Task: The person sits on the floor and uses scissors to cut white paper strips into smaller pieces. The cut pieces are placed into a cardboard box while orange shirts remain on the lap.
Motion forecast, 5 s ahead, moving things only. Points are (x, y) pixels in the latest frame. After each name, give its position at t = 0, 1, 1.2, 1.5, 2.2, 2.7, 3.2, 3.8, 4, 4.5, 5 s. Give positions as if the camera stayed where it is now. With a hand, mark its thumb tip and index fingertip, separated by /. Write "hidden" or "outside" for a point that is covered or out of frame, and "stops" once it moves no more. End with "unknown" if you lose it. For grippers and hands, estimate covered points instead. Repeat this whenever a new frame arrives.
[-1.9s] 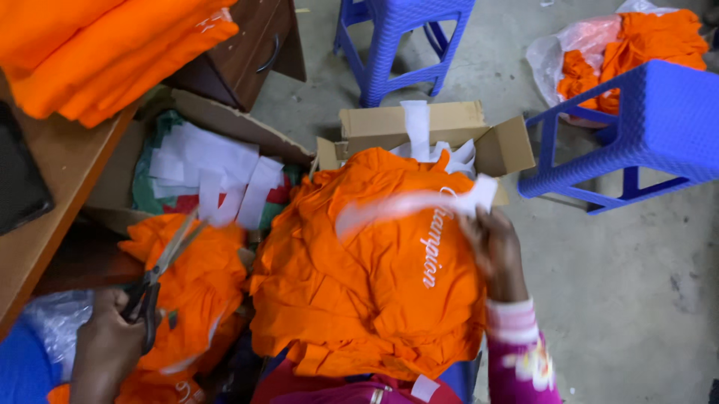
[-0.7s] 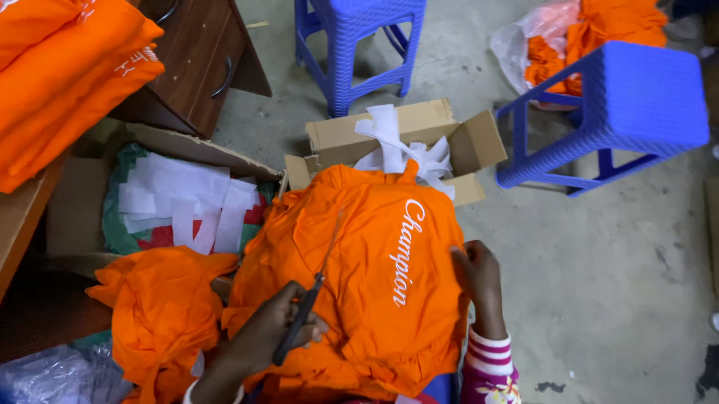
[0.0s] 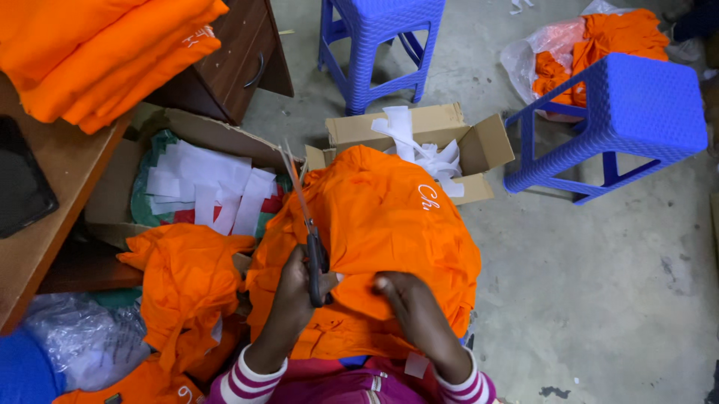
black-handled scissors: (310, 227) (314, 209) (290, 206) (286, 224) (377, 257) (290, 188) (314, 167) (310, 196) (295, 179) (303, 162) (284, 158)
orange Champion shirt: (376, 230) (364, 227) (366, 219) (354, 220) (349, 232) (366, 241) (365, 230) (434, 194) (405, 198) (370, 178) (363, 178)
wide white backing sheet: hidden hidden hidden hidden hidden hidden (409, 208) (565, 179) (483, 182) (428, 212) (439, 229)
left hand: (341, 279)/(323, 270) (343, 260)/(315, 262) (335, 255)/(320, 253) (328, 272)/(315, 251) (367, 321)/(381, 296) (313, 216)/(293, 209) (318, 201)/(296, 198) (314, 231)/(302, 229) (319, 212)/(320, 213) (352, 197)/(337, 203) (300, 190)/(294, 184)
right hand: (378, 285)/(390, 309) (373, 318)/(386, 322) (363, 291)/(372, 246) (333, 261)/(334, 267) (393, 238)/(392, 227) (381, 275)/(380, 275) (451, 219)/(453, 194) (628, 210)/(609, 213) (520, 211)/(504, 204) (460, 255)/(470, 225) (495, 256)/(475, 235)

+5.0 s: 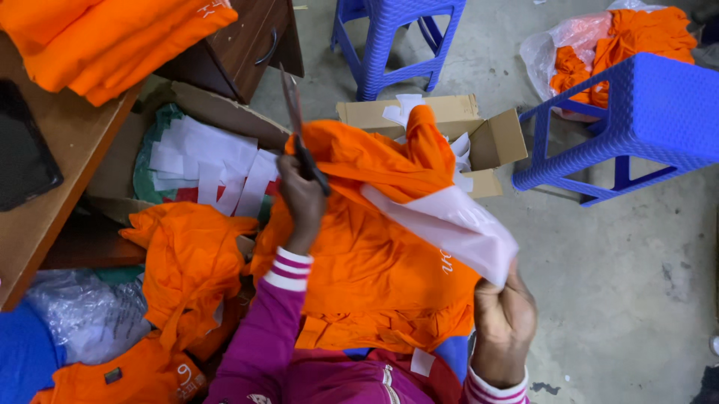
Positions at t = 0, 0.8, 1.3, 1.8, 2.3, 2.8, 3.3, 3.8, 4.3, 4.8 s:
black-handled scissors: (299, 143) (377, 170) (273, 147) (255, 171) (304, 166) (353, 79) (440, 120) (329, 321) (352, 304) (361, 297)
orange Champion shirt: (376, 168) (393, 179) (393, 184) (386, 183) (396, 183) (420, 201) (390, 198) (375, 198) stops
wide white backing sheet: (455, 228) (447, 257) (381, 248) (386, 249) (406, 214) (401, 206) (406, 215) (419, 194) (421, 197) (422, 203)
left hand: (313, 177)/(307, 171) (382, 212)/(371, 208) (307, 203)/(293, 187) (289, 220)/(278, 192) (307, 166)/(339, 167) (366, 124)/(344, 110) (430, 140)/(416, 127) (320, 363)/(318, 361) (338, 362)/(328, 350) (351, 351)/(344, 346)
right hand: (512, 261)/(493, 237) (506, 313)/(506, 306) (470, 319)/(481, 329) (479, 306)/(451, 285) (495, 256)/(492, 269) (428, 290)/(416, 275) (383, 274)/(377, 263) (399, 260)/(394, 261) (390, 276)/(390, 266) (395, 280)/(387, 279)

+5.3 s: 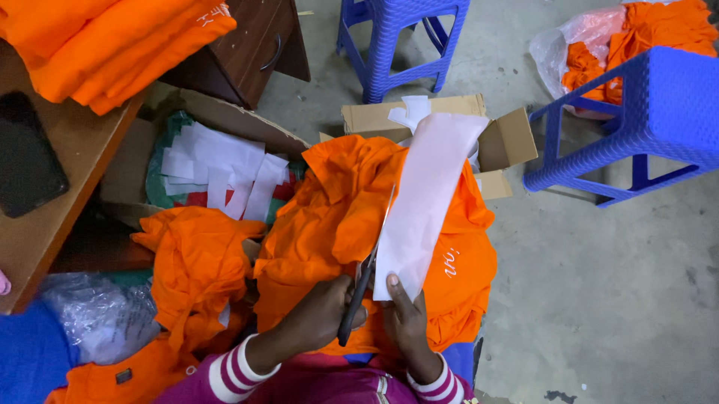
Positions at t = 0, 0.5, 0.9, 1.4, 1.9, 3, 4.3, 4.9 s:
black-handled scissors: (372, 258) (369, 247) (367, 250) (362, 240) (357, 240) (357, 245) (375, 231) (359, 152)
orange Champion shirt: (371, 202) (367, 197) (362, 196) (361, 193) (358, 195) (352, 194) (361, 193) (356, 197)
wide white backing sheet: (425, 204) (428, 202) (422, 206) (408, 207) (412, 210) (415, 215) (411, 220) (406, 225)
left hand: (363, 320)/(350, 315) (358, 300)/(351, 287) (359, 301)/(348, 292) (355, 299)/(345, 295) (338, 294)/(338, 291) (331, 301)/(331, 292) (374, 286)/(363, 276) (374, 209)/(366, 201)
right hand: (392, 296)/(391, 283) (393, 299)/(392, 286) (386, 289)/(386, 267) (382, 296)/(382, 272) (376, 298)/(372, 272) (404, 316)/(402, 281) (401, 246)/(403, 254) (397, 256)/(397, 243)

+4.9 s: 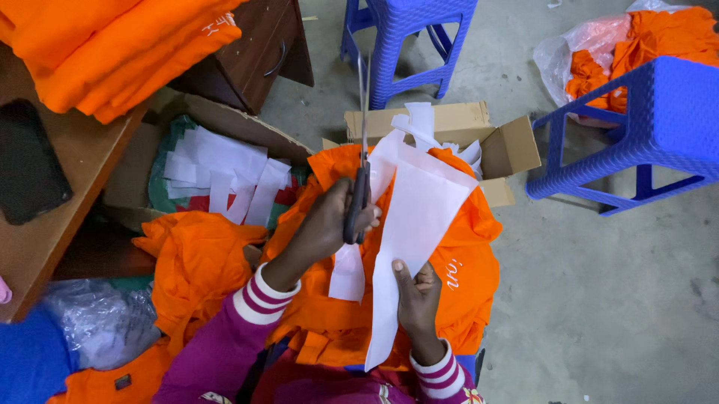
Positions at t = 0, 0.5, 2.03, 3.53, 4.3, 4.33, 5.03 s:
black-handled scissors: (364, 163) (310, 169) hidden (332, 208) (379, 134) (371, 136) (301, 243)
orange Champion shirt: (359, 208) (407, 208) hidden (395, 205) (405, 206) (404, 210) (396, 234)
wide white backing sheet: (410, 236) (352, 206) (434, 156) (436, 163) hidden hidden hidden
narrow white backing strip: hidden hidden hidden hidden (359, 209) (359, 211) (429, 266)
left hand: (378, 221)/(370, 213) (343, 216)/(326, 205) unknown
right hand: (400, 267)/(401, 253) (381, 273)/(382, 262) (464, 157)/(468, 152) (467, 167)/(459, 170) (377, 275)/(368, 263) (386, 273)/(375, 264) (472, 315)/(477, 304)

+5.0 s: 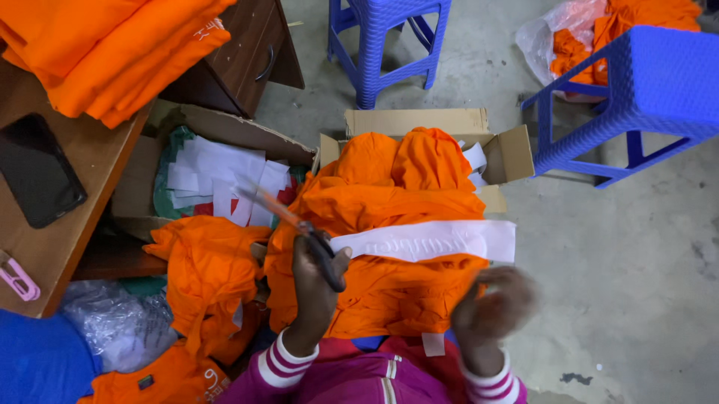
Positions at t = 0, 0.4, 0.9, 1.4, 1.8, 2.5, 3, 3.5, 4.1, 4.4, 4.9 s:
black-handled scissors: (306, 229) (393, 237) (379, 306) (379, 299) (375, 292) (371, 305) (377, 300) (385, 311) (390, 296) (391, 300) (395, 304)
orange Champion shirt: (393, 213) (400, 214) (401, 220) (400, 219) (399, 221) (406, 226) (405, 227) (408, 228) stops
narrow white backing strip: (427, 240) (456, 235) (475, 230) (467, 238) (460, 243) (438, 268) (442, 275) (435, 279) stops
left hand: (351, 257)/(330, 248) (396, 287)/(381, 267) (358, 348)/(353, 335) (362, 336)/(355, 324) (353, 326)/(344, 316) (351, 346)/(336, 331) (345, 334)/(343, 320) (373, 347)/(354, 336) (356, 329)/(357, 317) (373, 330)/(360, 322) (365, 351)/(356, 338)
right hand: (471, 283)/(475, 272) (396, 265)/(394, 260) (471, 251)/(468, 280) (449, 268)/(438, 267) (420, 289)/(420, 292) (403, 309)/(416, 323) (415, 314)/(422, 298) (410, 309)/(413, 313) (436, 299)/(444, 291) (434, 295)/(440, 291) (432, 294)/(432, 292)

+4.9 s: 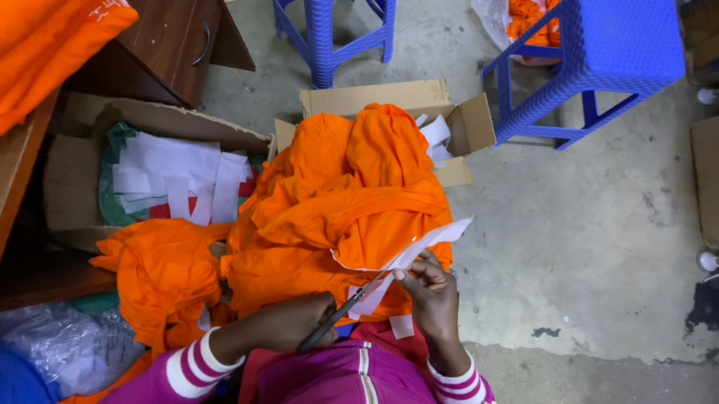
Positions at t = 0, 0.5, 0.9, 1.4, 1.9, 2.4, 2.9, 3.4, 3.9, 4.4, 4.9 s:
black-handled scissors: (361, 292) (364, 288) (375, 278) (361, 278) (358, 291) (361, 289) (362, 289) (356, 287) (382, 203) (86, 278) (193, 237)
orange Champion shirt: (371, 208) (374, 207) (369, 207) (367, 206) (374, 210) (375, 211) (367, 211) (351, 210) (333, 190) (124, 221) (120, 254)
narrow white backing strip: (402, 261) (404, 266) (403, 271) (409, 277) (444, 267) (431, 281) (415, 281) (387, 286) (393, 261) (400, 254) (461, 102)
left hand: (333, 343)/(322, 331) (337, 331)/(329, 319) (351, 321)/(338, 312) (349, 304)/(343, 274) (333, 314)/(317, 303) (334, 322)/(328, 304) (333, 329)/(322, 312) (334, 328)/(319, 321) (372, 216)/(350, 204) (82, 318)/(42, 319) (199, 275)/(186, 268)
right hand: (397, 277)/(397, 274) (403, 283)/(405, 276) (393, 292)/(393, 284) (405, 284)/(410, 294) (450, 263)/(438, 263) (431, 284)/(426, 268) (401, 293)/(398, 283) (368, 296)/(365, 285) (382, 278)/(378, 267) (396, 260)/(391, 273) (451, 100)/(452, 107)

